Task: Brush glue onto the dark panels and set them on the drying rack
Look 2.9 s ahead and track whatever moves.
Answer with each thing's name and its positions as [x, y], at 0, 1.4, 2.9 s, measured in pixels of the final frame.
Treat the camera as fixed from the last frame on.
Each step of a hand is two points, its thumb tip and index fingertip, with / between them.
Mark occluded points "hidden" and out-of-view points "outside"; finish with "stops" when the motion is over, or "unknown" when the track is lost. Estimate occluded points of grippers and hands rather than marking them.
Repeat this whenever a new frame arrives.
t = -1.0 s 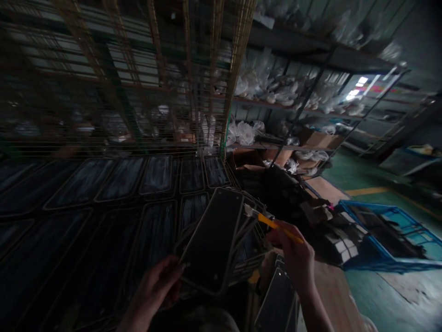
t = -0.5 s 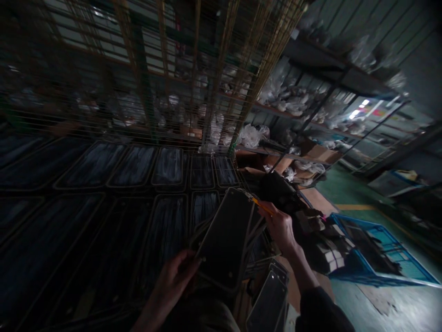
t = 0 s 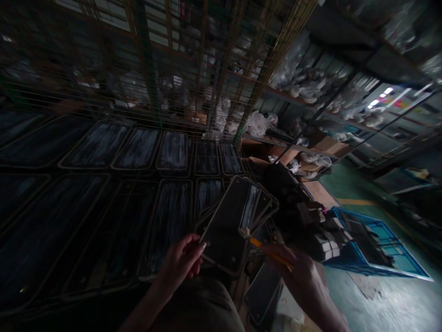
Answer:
yellow-handled glue brush: [262, 247] [249, 187] [256, 218]
right hand: [270, 261]/[263, 249] [251, 189]/[248, 186] [261, 224]/[255, 219]

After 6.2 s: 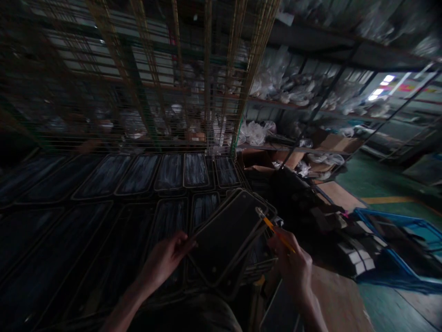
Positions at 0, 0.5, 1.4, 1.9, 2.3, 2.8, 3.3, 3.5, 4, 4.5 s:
yellow-handled glue brush: [274, 230] [249, 239] [262, 232] [229, 246] [244, 217] [214, 260] [217, 254] [232, 225] [258, 210] [261, 228]
left hand: [192, 243]/[188, 244] [191, 245]/[185, 249] [187, 249]/[181, 248] stops
right hand: [278, 240]/[274, 231] [254, 252]/[246, 244] [267, 240]/[266, 233] [230, 256]/[226, 249] [245, 221]/[243, 216] [223, 265]/[221, 264] [230, 250]/[230, 252] [242, 223]/[243, 225] [261, 210]/[263, 211] [266, 234]/[265, 229]

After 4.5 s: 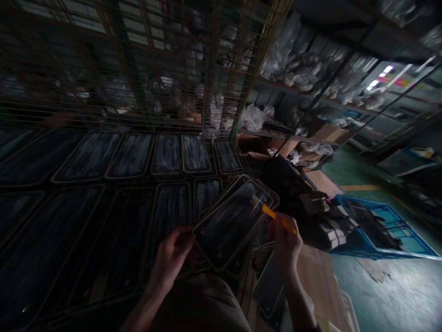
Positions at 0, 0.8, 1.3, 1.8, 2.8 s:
yellow-handled glue brush: [272, 215] [245, 265] [277, 232] [286, 222] [251, 257]
dark rounded panel: [231, 224] [235, 222] [235, 223] [236, 223] [241, 218]
left hand: [196, 235]/[192, 231] [196, 237]/[193, 233] [201, 239]/[195, 233] [203, 241]/[196, 235] [202, 239]/[199, 243]
right hand: [278, 221]/[276, 216] [254, 277]/[249, 268] [287, 238]/[284, 234] [294, 225]/[291, 222] [265, 251]/[258, 250]

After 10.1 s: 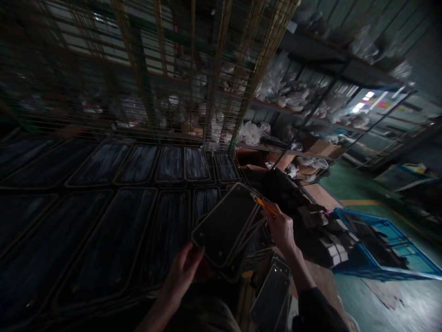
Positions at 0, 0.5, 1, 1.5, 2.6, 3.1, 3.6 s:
yellow-handled glue brush: [266, 207] [239, 261] [256, 195] [218, 246] [256, 207] [250, 253] [257, 235]
left hand: [207, 247]/[204, 249] [201, 242]/[201, 251] [197, 245]/[197, 246] [194, 237]/[192, 246] [199, 239]/[197, 243] [198, 241]/[196, 247] [200, 243]/[199, 242]
right hand: [265, 209]/[264, 204] [246, 265]/[239, 259] [258, 195]/[256, 193] [224, 250]/[220, 247] [260, 213]/[256, 209] [260, 253]/[255, 249] [265, 239]/[263, 237]

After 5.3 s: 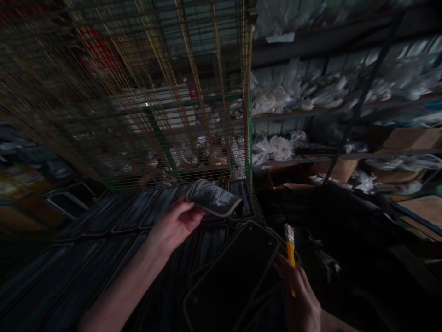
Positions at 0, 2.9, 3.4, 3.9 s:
dark rounded panel: [213, 197] [228, 196] [230, 190] [228, 195]
left hand: [195, 206]/[192, 201] [229, 207]/[230, 210] [225, 200]/[226, 201] [225, 207]/[224, 208]

